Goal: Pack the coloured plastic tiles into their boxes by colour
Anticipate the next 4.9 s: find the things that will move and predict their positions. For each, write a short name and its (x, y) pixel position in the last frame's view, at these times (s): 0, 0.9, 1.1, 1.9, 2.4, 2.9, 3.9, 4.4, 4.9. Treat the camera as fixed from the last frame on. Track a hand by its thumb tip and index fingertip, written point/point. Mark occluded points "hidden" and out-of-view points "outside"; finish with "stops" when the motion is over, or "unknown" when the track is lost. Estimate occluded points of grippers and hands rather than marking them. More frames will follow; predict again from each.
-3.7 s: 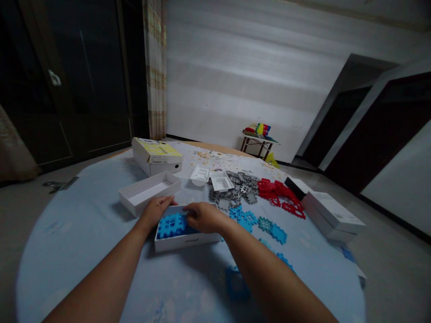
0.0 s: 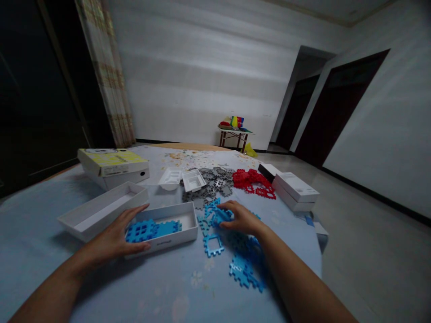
bunch of blue cut-out tiles: (224, 216) (223, 215) (219, 219) (169, 221) (162, 227) (167, 226) stops
bunch of blue plastic tiles: (245, 271) (245, 271) (245, 271) (245, 271) (245, 271) (245, 271) (231, 234) (245, 215) (249, 209)
left hand: (148, 241)/(147, 205) (148, 241)/(148, 206) (148, 242)/(149, 206) (144, 222)/(146, 208) (149, 226)/(148, 208) (155, 227)/(149, 206) (153, 224)/(149, 207) (153, 221)/(149, 206) (149, 214)/(146, 206)
right hand: (222, 228)/(216, 209) (221, 222)/(218, 202) (215, 229)/(214, 210) (171, 237)/(160, 209) (166, 235)/(160, 215) (191, 211)/(179, 201) (222, 248)/(222, 220) (244, 207)/(247, 198) (250, 211)/(252, 199)

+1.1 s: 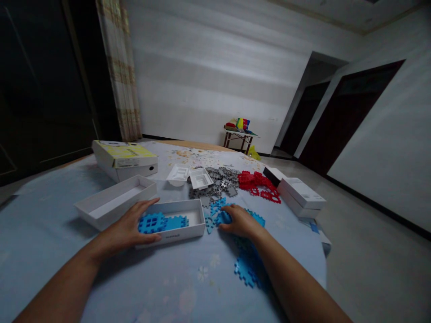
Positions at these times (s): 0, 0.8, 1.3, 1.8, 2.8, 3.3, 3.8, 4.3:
bunch of blue cut-out tiles: (225, 218) (179, 215) (172, 220) (176, 220) stops
bunch of blue plastic tiles: (249, 271) (249, 271) (249, 271) (249, 271) (235, 233) (249, 216) (254, 210) (242, 213)
left hand: (157, 233)/(159, 199) (156, 214)/(156, 201) (159, 218)/(158, 202) (165, 220)/(159, 200) (163, 217)/(158, 200) (163, 214)/(158, 199) (160, 206)/(156, 199) (160, 207)/(156, 200)
right hand: (222, 227)/(220, 209) (181, 231)/(170, 203) (176, 228)/(169, 208) (200, 207)/(188, 197) (228, 246)/(228, 219) (250, 208)/(253, 200) (255, 212)/(257, 201) (240, 216)/(244, 204)

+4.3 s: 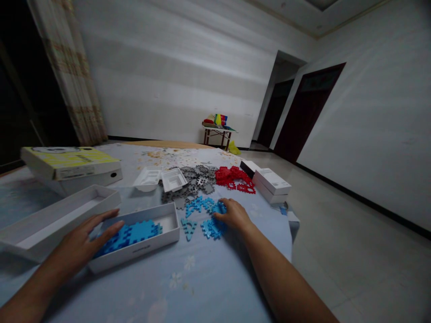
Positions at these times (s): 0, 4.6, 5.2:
bunch of blue plastic tiles: (220, 210) (216, 212) (166, 218)
right hand: (216, 214)/(219, 201) (215, 221)/(215, 197) (171, 229)/(156, 206)

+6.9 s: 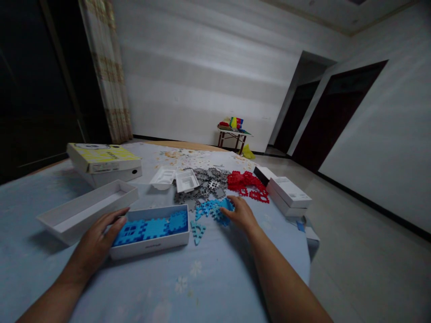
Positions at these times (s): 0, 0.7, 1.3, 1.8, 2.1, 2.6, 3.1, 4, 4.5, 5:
small stack of blue tiles: (224, 211) (223, 210) (225, 215) (225, 210) (190, 212) (175, 223) stops
pale blue patterned tiles: hidden hidden hidden hidden (229, 211) (229, 211) (229, 211) (233, 207) (217, 206) (218, 206)
right hand: (222, 209)/(227, 197) (222, 212)/(225, 198) (222, 226)/(223, 206) (221, 219)/(220, 200) (190, 226)/(185, 200) (176, 237)/(170, 216) (181, 228)/(176, 217) (231, 212)/(232, 200) (214, 212)/(219, 199) (217, 211)/(220, 199)

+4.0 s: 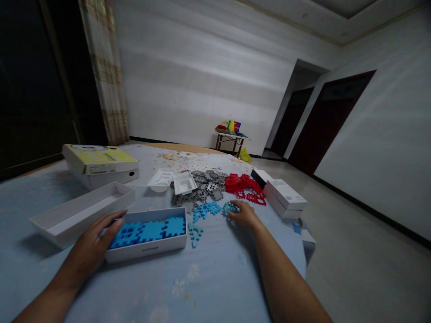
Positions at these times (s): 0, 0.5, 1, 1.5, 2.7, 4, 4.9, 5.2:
pale blue patterned tiles: (230, 210) (215, 209) (216, 209) (223, 209) (169, 220) (165, 229) stops
right hand: (229, 214)/(230, 202) (212, 214)/(217, 202) (215, 214)/(218, 202) (220, 213)/(227, 198) (163, 238)/(161, 209) (211, 214)/(207, 201) (210, 225)/(211, 218) (208, 215)/(208, 213)

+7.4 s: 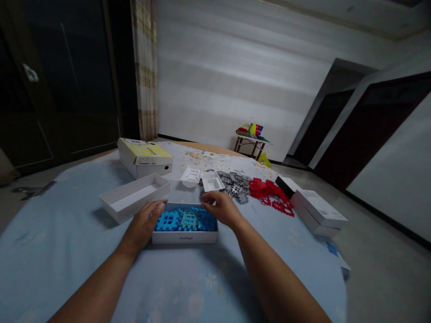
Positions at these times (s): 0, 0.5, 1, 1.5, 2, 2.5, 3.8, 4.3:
pale blue patterned tiles: (195, 221) (190, 220) (185, 207) (187, 213) (202, 222) (205, 220) (196, 218) (200, 220)
right hand: (202, 206)/(200, 200) (194, 229)/(192, 220) (189, 205)/(186, 203) (187, 207)/(181, 205) (209, 215)/(206, 209) (206, 232)/(205, 217) (191, 204)/(195, 204) (224, 192)/(223, 189)

